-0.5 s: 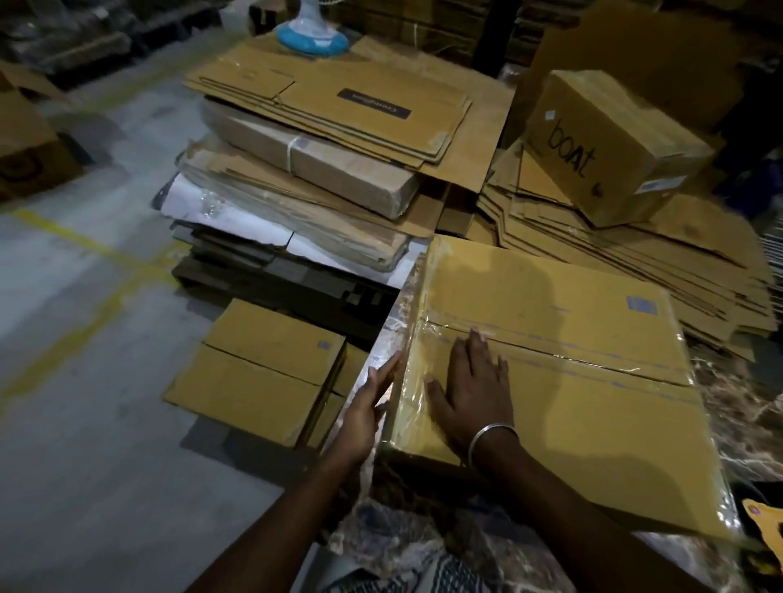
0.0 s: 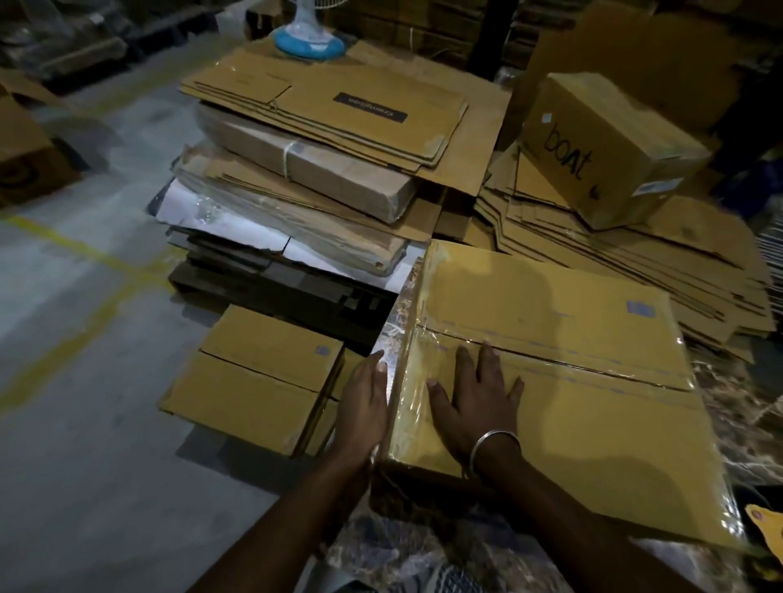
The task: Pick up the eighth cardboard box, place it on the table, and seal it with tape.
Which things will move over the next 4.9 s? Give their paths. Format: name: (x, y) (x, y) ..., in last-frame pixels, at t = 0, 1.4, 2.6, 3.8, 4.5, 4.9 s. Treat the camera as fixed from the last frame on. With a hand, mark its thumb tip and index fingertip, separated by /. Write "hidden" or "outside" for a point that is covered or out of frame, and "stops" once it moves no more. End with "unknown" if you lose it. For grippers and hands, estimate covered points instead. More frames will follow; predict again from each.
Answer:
large taped yellow cardboard box: (553, 379) (555, 383) (564, 409) outside outside outside
left hand: (383, 362)/(391, 355) (423, 249)/(430, 241) (373, 430)/(384, 431) outside/(764, 330) outside outside
right hand: (434, 379)/(464, 346) (441, 375)/(467, 344) (605, 432)/(607, 418) outside outside outside

